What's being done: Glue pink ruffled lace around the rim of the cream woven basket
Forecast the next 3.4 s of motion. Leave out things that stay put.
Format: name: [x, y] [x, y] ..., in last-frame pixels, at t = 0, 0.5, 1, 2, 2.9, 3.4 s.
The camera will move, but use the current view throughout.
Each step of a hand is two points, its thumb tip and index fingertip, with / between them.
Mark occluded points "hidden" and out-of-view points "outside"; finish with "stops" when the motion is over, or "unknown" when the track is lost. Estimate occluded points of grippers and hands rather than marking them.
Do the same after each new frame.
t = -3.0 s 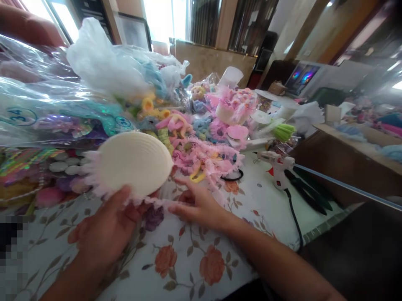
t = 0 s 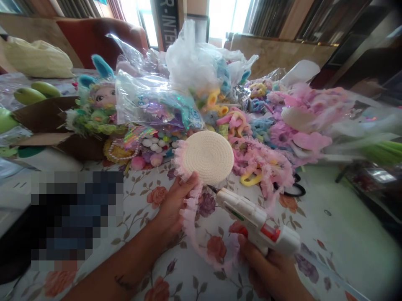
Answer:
right hand: [238, 239]/[232, 234] [235, 236]/[234, 245] [236, 234]/[237, 241] [237, 231]/[238, 246] [239, 226]/[248, 248] [238, 229]/[245, 249]

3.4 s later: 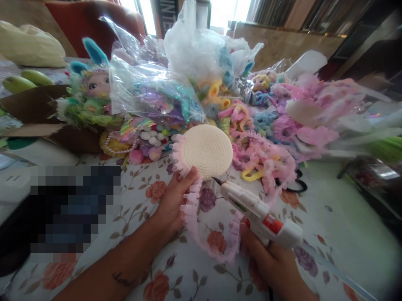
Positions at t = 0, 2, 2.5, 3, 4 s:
pink ruffled lace strip: hidden [207, 244] [211, 249] [215, 255] [219, 190]
white hot glue gun: [261, 213] [269, 206] [380, 196] [380, 200] [380, 200]
right hand: [239, 224]/[245, 244] [254, 216]/[251, 215] [358, 199]/[354, 202] [340, 216]/[337, 221] [218, 197]/[218, 200]

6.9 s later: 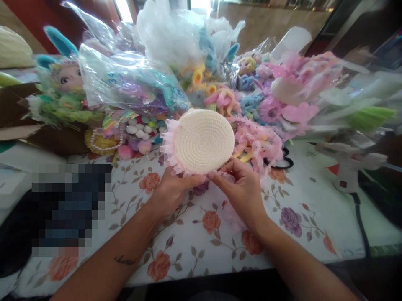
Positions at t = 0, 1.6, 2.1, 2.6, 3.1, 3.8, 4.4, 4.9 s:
cream woven basket: [205, 140] [205, 142] [203, 141] [206, 144] [207, 146] [214, 152] [226, 148] [221, 147]
pink ruffled lace strip: [224, 176] [225, 175] [223, 173] [221, 174] [224, 177] [228, 197] stops
left hand: [209, 176]/[205, 158] [211, 175]/[204, 165] [211, 174]/[203, 166] [211, 175]/[203, 164] [208, 174]/[205, 171] [208, 178]/[207, 171] [208, 167]/[206, 171] [204, 165]/[204, 176]
right hand: [211, 172]/[224, 182] [210, 172]/[225, 178] [213, 170]/[219, 174] [214, 172]/[218, 176] [213, 174]/[235, 144] [213, 181]/[214, 149] [220, 172]/[239, 139] [215, 171]/[236, 137]

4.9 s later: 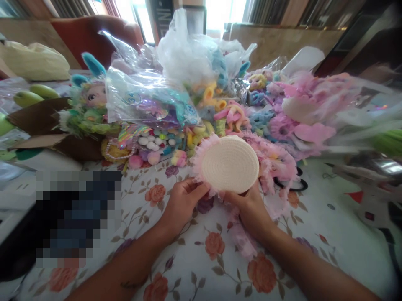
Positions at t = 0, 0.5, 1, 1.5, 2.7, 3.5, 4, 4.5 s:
left hand: [211, 183]/[211, 195] [212, 182]/[209, 194] [214, 181]/[211, 186] [207, 179]/[204, 186] [220, 186]/[212, 200] [219, 185]/[212, 200] [210, 183]/[208, 193] [209, 178]/[207, 185]
right hand: [222, 190]/[246, 155] [221, 190]/[242, 156] [225, 189]/[250, 156] [220, 194]/[242, 157] [221, 188]/[231, 161] [222, 187]/[235, 158] [221, 190]/[236, 160] [224, 189]/[239, 159]

